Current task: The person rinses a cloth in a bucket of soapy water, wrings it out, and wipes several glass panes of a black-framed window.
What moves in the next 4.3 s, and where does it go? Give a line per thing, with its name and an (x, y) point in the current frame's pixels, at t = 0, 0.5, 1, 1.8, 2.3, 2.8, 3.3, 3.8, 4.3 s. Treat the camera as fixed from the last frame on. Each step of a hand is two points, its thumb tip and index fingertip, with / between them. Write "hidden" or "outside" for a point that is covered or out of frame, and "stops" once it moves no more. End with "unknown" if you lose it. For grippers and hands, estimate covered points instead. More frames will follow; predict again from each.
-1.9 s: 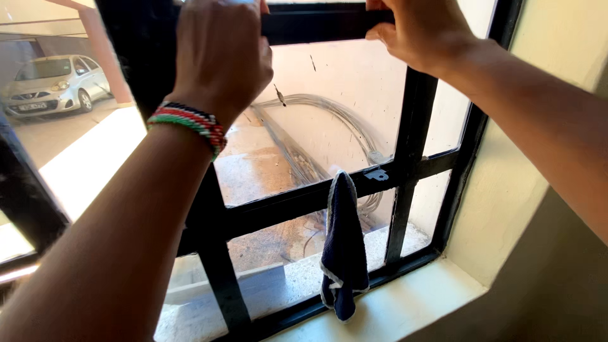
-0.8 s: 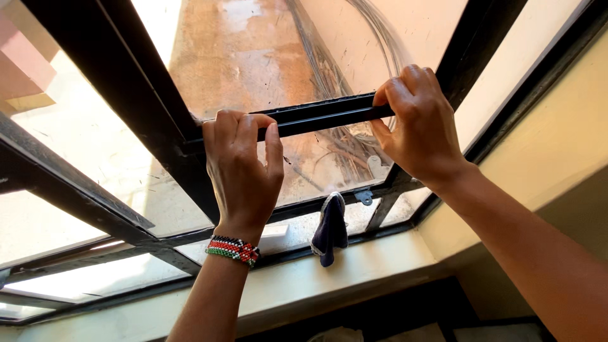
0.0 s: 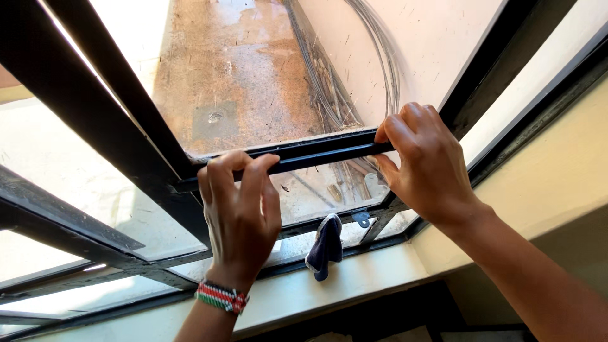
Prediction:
navy blue cloth with pale trim: (325, 247) (325, 247) (334, 240) (341, 230) (383, 180) (378, 166) (458, 89) (467, 51) outside
left hand: (269, 180)/(271, 160) (309, 243)/(314, 235) (329, 225)/(323, 220) (345, 173)/(338, 164) (339, 111)/(326, 105) (374, 59)/(364, 30) (422, 167)/(418, 154) outside unknown
right hand: (370, 159)/(383, 142) (340, 231)/(345, 226) (334, 222)/(336, 215) (349, 187)/(345, 172) (413, 132)/(412, 142) (396, 97)/(381, 93) outside outside unknown

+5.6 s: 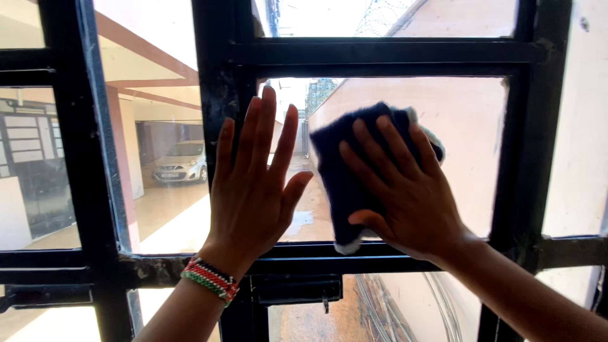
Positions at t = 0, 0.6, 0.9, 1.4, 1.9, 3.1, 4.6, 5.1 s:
navy blue cloth with pale trim: (366, 171) (300, 177) (354, 124) (387, 183) (306, 137) (272, 143) (163, 83) outside
left hand: (311, 176)/(291, 108) (268, 174)/(244, 90) (269, 175)/(243, 91) (274, 175)/(241, 90) (277, 177)/(242, 91) (114, 132)/(86, 48) (93, 82)/(70, 8) (100, 60)/outside
right hand: (355, 209)/(354, 141) (265, 220)/(269, 157) (315, 162)/(332, 100) (365, 220)/(377, 157) (277, 178)/(293, 119) (264, 173)/(257, 120) (155, 130)/(129, 94) outside

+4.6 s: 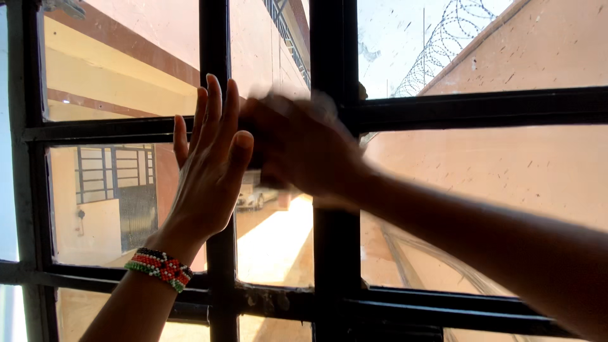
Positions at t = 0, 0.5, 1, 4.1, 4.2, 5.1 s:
navy blue cloth with pale trim: (275, 138) (256, 20) outside outside outside (412, 7)
left hand: (245, 147)/(227, 85) (251, 128)/(220, 77) (267, 119)/(214, 65) (239, 28)/outside (239, 35)/outside (397, 45)/outside
right hand: (265, 178)/(247, 147) (234, 45)/outside outside outside outside (358, 60)/outside

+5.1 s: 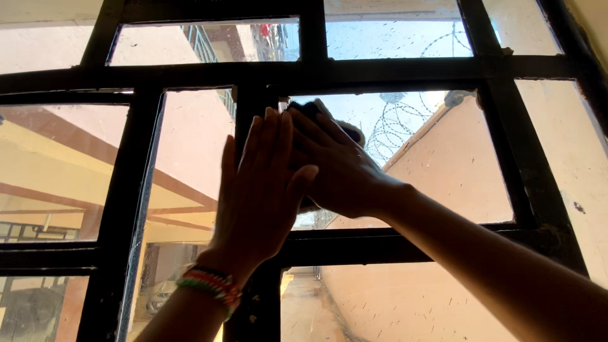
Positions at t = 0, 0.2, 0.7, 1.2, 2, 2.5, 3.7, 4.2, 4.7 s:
navy blue cloth with pale trim: (321, 143) (350, 168) (331, 158) (440, 153) (387, 183) (382, 155) (371, 167) (385, 170) (439, 143)
left hand: (309, 172)/(283, 119) (312, 172)/(280, 119) (305, 170)/(275, 116) (305, 171)/(266, 115) (303, 171)/(266, 117) (315, 176)/(271, 115) (320, 178)/(274, 117) (311, 182)/(270, 118) (315, 180)/(271, 114)
right hand: (283, 178)/(269, 130) (339, 191)/(317, 150) (304, 184)/(295, 140) (415, 156)/(421, 113) (384, 216)/(349, 185) (365, 177)/(362, 129) (366, 191)/(346, 149) (385, 186)/(363, 149) (424, 151)/(434, 108)

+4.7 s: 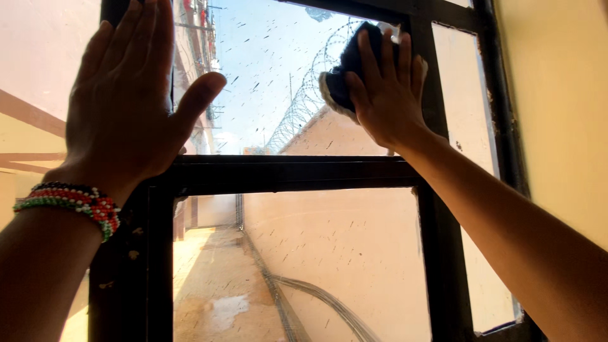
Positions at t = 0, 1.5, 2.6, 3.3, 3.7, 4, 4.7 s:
navy blue cloth with pale trim: (363, 74) (313, 52) (406, 86) (433, 100) (423, 19) (438, 50) (459, 132)
left hand: (218, 90)/outside (201, 76)/outside (164, 76)/outside (386, 147)/(354, 51) (397, 139)/(350, 44) (390, 144)/(348, 49) (393, 151)/(350, 57)
right hand: (348, 81)/(362, 34) (304, 70)/(297, 14) (405, 117)/(384, 66) (437, 109)/(442, 65) (424, 14)/outside (433, 49)/(446, 2) (458, 138)/(460, 97)

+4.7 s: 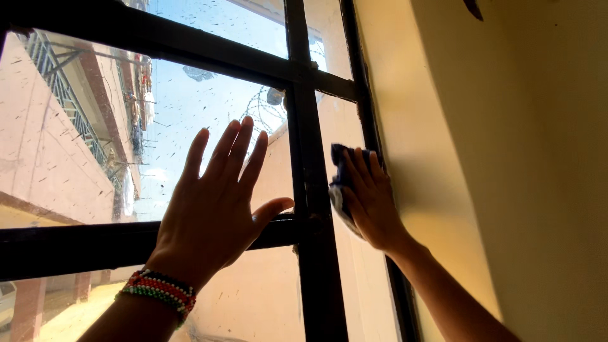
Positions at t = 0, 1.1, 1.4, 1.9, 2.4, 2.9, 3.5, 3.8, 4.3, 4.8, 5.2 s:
navy blue cloth with pale trim: (348, 186) (356, 332) (347, 249) (325, 319) (277, 328) outside (159, 334) (131, 330) outside (143, 285) (270, 252)
left hand: (288, 207)/(260, 136) outside/(245, 294) outside/(239, 285) outside/(125, 284) outside/(177, 290) (186, 338)/(159, 272) outside/(7, 282) outside/(18, 283) (24, 340)/(11, 265) (100, 302)/(88, 230) (138, 247)/(105, 165)
right hand: (347, 190)/(347, 161) outside/(360, 296) (331, 269)/(334, 247) (308, 337)/(307, 288) outside/(244, 340) outside outside outside outside (111, 323)/(85, 283) (269, 271)/(252, 252)

